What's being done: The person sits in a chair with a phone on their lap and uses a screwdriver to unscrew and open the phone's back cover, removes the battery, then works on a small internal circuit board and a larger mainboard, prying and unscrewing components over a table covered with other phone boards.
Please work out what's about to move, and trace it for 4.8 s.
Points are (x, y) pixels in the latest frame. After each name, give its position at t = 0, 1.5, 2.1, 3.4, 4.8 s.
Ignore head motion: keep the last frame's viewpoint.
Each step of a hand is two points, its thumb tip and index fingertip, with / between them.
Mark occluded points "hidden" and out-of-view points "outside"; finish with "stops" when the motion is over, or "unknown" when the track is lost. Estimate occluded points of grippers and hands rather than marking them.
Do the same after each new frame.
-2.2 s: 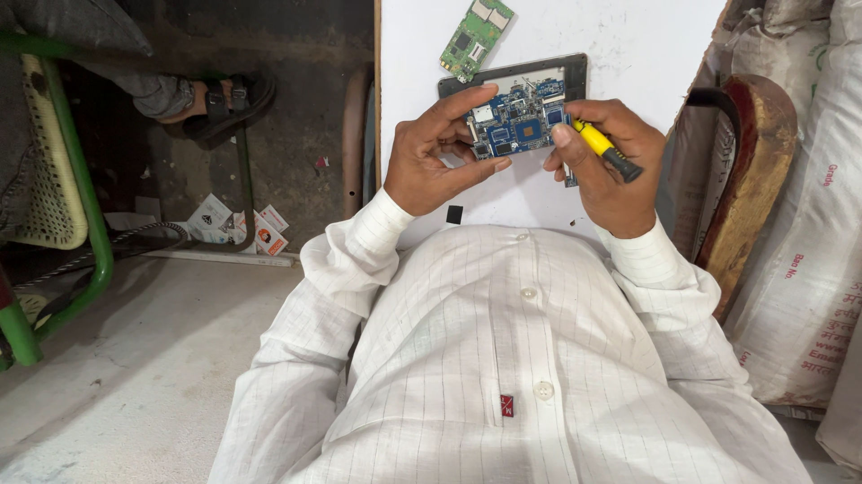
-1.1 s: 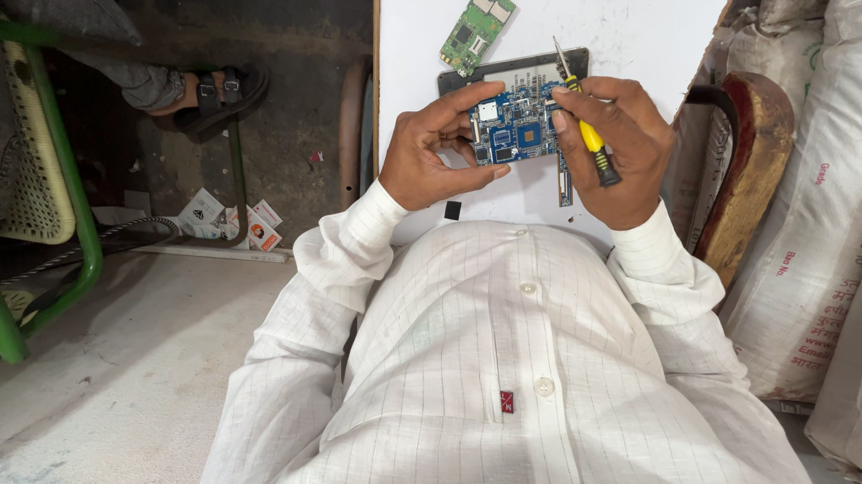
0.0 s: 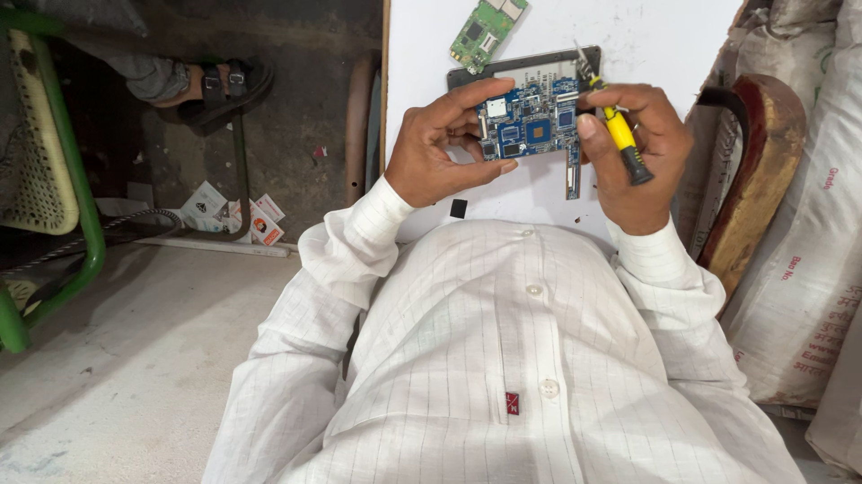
yellow and black screwdriver: (617, 128) (566, 167) (570, 165) (601, 141) (602, 161)
left hand: (509, 168)/(509, 80) (509, 159)/(493, 65) (509, 159)/(496, 65) (466, 103)/(491, 69) (479, 109)/(490, 84)
right hand: (584, 119)/(594, 104) (539, 155)/(538, 135) (541, 152)/(541, 137) (564, 131)/(572, 123) (568, 151)/(563, 164)

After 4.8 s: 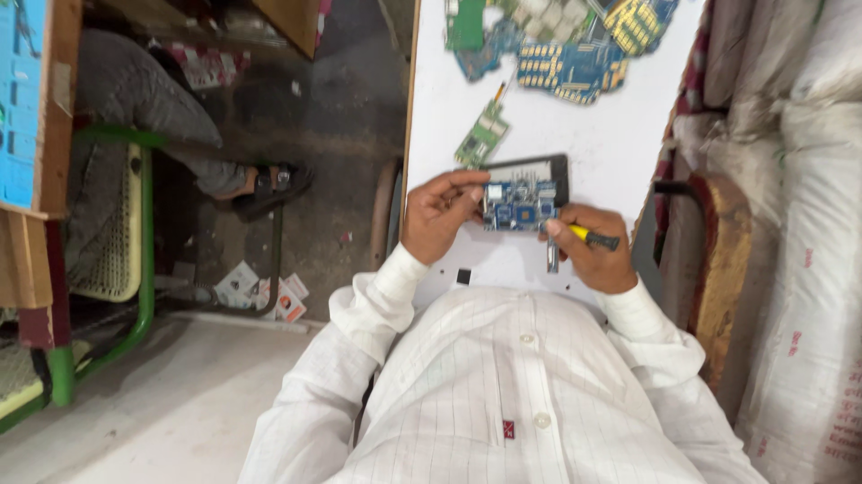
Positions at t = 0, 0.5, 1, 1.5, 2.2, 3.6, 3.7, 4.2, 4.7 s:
yellow and black screwdriver: (580, 233) (584, 230) (585, 230) (590, 226) (591, 226) (557, 243) (557, 238) (561, 239) (593, 237)
left hand: (478, 193)/(486, 175) (481, 194)/(488, 178) (478, 194)/(481, 174) (479, 200)/(481, 179) (485, 208)/(486, 173) (511, 233)/(492, 171) stops
right hand: (551, 224)/(549, 236) (555, 220)/(551, 229) (555, 219)/(553, 229) (561, 213)/(556, 225) (561, 212)/(559, 227) (536, 238)/(535, 223) (531, 231)/(530, 217) (534, 228)/(534, 221) (566, 226)/(563, 218)

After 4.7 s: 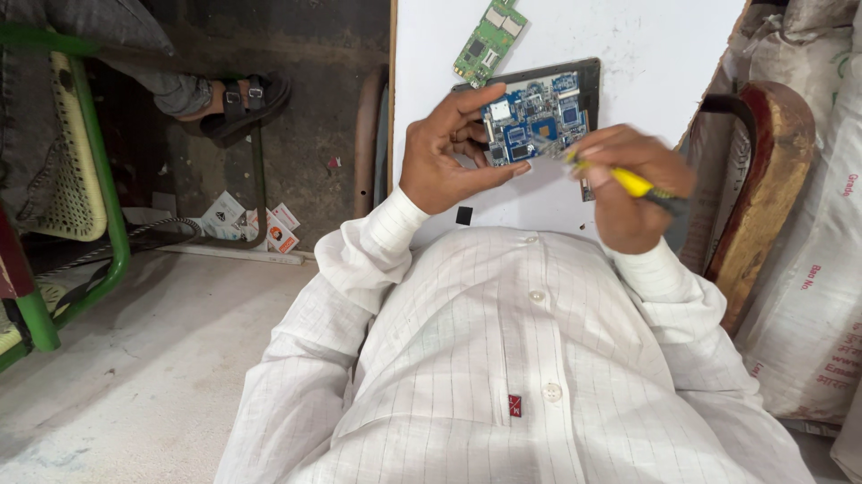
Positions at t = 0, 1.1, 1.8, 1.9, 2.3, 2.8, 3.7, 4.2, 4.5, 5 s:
blue mainboard: (533, 121) (534, 128) (542, 131) (542, 132) (539, 133) stops
yellow and black screwdriver: (625, 179) (647, 144) (622, 155) stops
left hand: (518, 169)/(502, 85) (516, 174)/(502, 93) (521, 173)/(503, 98) (520, 174)/(500, 93) (519, 175)/(503, 101) (520, 178)/(502, 108) (518, 181)/(507, 110) (517, 177)/(500, 103) (517, 178)/(500, 110) (519, 180)/(509, 105)
right hand: (593, 164)/(590, 154) (625, 127)/(614, 116) (587, 142)/(580, 148) stops

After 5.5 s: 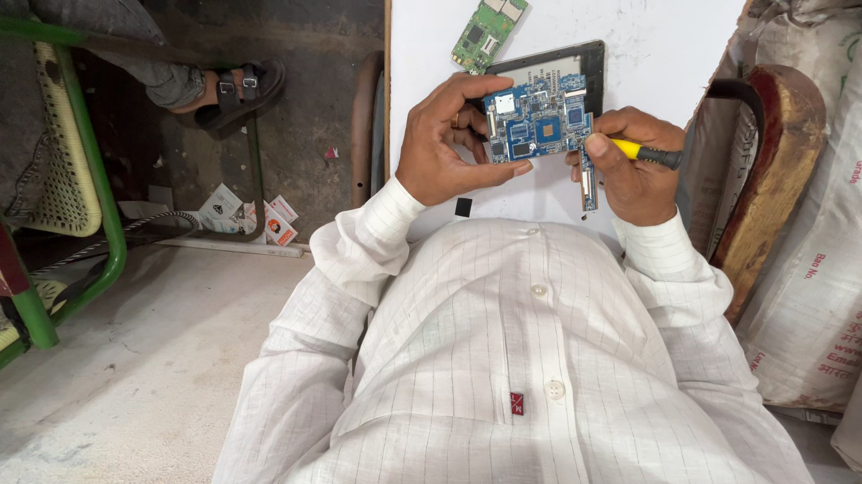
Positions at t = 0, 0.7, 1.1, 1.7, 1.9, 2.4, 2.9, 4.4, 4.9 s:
blue mainboard: (537, 121) (537, 112) (539, 117) (538, 115) (538, 114) (545, 118) (544, 121) (532, 126) (544, 104)
yellow and black screwdriver: (628, 149) (576, 174) (586, 178) (659, 146) (617, 143) (608, 165) (610, 164) (597, 171) (609, 152)
left hand: (523, 168)/(512, 85) (526, 166)/(511, 82) (525, 170)/(510, 86) (525, 168)/(510, 83) (523, 164)/(508, 76) (487, 103)/(513, 78) (489, 110)/(512, 86) unknown
right hand: (596, 137)/(584, 141) (549, 164)/(551, 147) (557, 166)/(556, 154) (639, 132)/(636, 117) (592, 140)/(596, 132) (568, 151)/(571, 157) (573, 153)/(572, 159) (560, 161)/(556, 169) (570, 143)/(566, 155)

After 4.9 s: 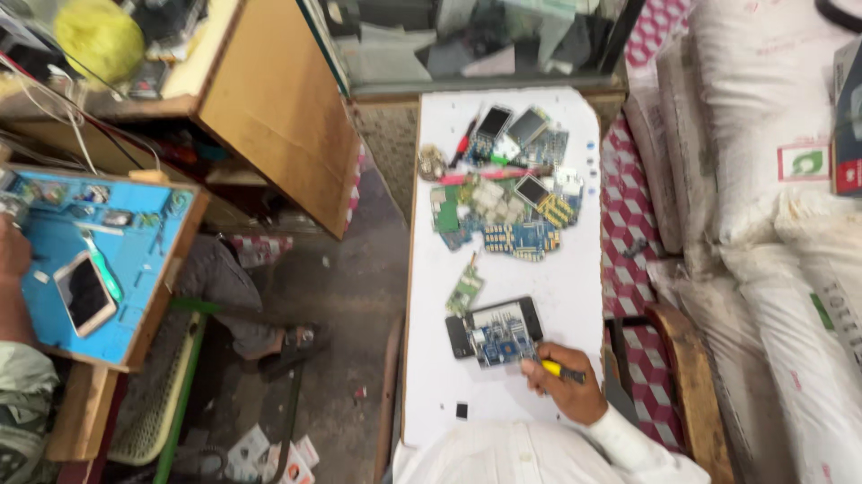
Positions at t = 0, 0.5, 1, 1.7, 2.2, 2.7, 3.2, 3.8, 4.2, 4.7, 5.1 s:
blue mainboard: (502, 337) (537, 308) (537, 299) (547, 297) (545, 298) (545, 294) (537, 288) stops
yellow and black screwdriver: (554, 367) (595, 352) (590, 339) (599, 340) (597, 339) (597, 332) (587, 321) stops
small round metal tin: (431, 164) (431, 164) (431, 164) (431, 164) (431, 164) (444, 155) (476, 97) (485, 99) stops
red and black screwdriver: (466, 140) (466, 140) (466, 140) (466, 140) (466, 140) (466, 140) (466, 140) (467, 120) (451, 116) (449, 114) (447, 100)
small green circuit board: (465, 292) (465, 292) (476, 290) (472, 267) (469, 260) stops
black phone with exposed battery: (493, 324) (493, 324) (504, 335) (517, 329) (512, 318) stops
right hand: (525, 362)/(526, 371) (572, 330)/(554, 337) (568, 320)/(554, 322) (578, 317)/(564, 321) (576, 318)/(561, 322) (574, 309)/(559, 313) (564, 300)/(550, 306) stops

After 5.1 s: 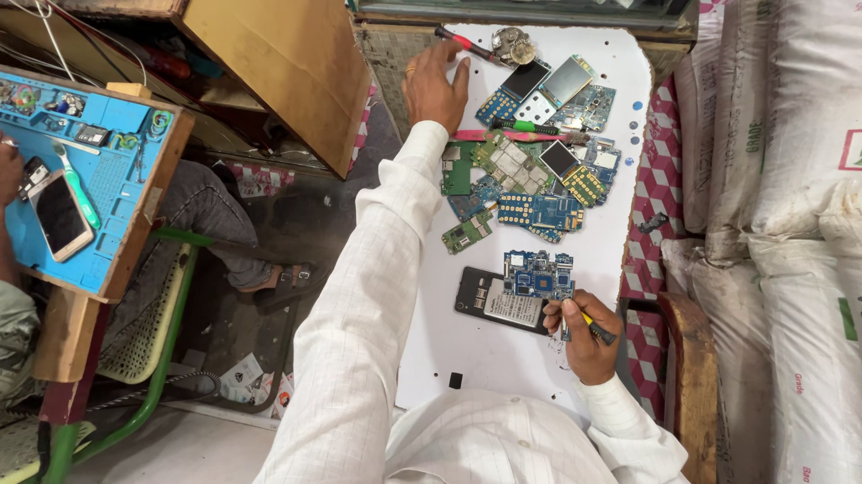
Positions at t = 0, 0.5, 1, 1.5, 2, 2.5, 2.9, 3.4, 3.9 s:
blue mainboard: (539, 276) (540, 276) (547, 266) (548, 266) (550, 267) (519, 284) (541, 278) (563, 279) (566, 271)
yellow and black screwdriver: (589, 320) (591, 324) (594, 316) (596, 315) (598, 318) (576, 321) (592, 326) (608, 337) (611, 332)
blue keypad board with dark screen: (515, 91) (515, 91) (512, 83) (497, 78) (489, 92) stops
black phone with exposed battery: (504, 300) (504, 300) (504, 300) (504, 300) (504, 300) (504, 300) (501, 314) (505, 311) (520, 288)
left hand: (476, 44)/(466, 23) (482, 76)/(476, 37) (515, 108)/(491, 69) (474, 85)/(483, 51) (491, 266)/(488, 227) (483, 301)/(482, 265) (485, 319)/(469, 273) (481, 343)/(470, 294) (506, 318)/(498, 270)
right hand: (567, 295)/(550, 299) (570, 302)/(555, 302) (574, 290)/(561, 294) (575, 290)/(562, 294) (575, 295)/(564, 300) (549, 305)/(547, 308) (569, 304)/(562, 311) (594, 309)/(582, 315) (592, 301)/(580, 314)

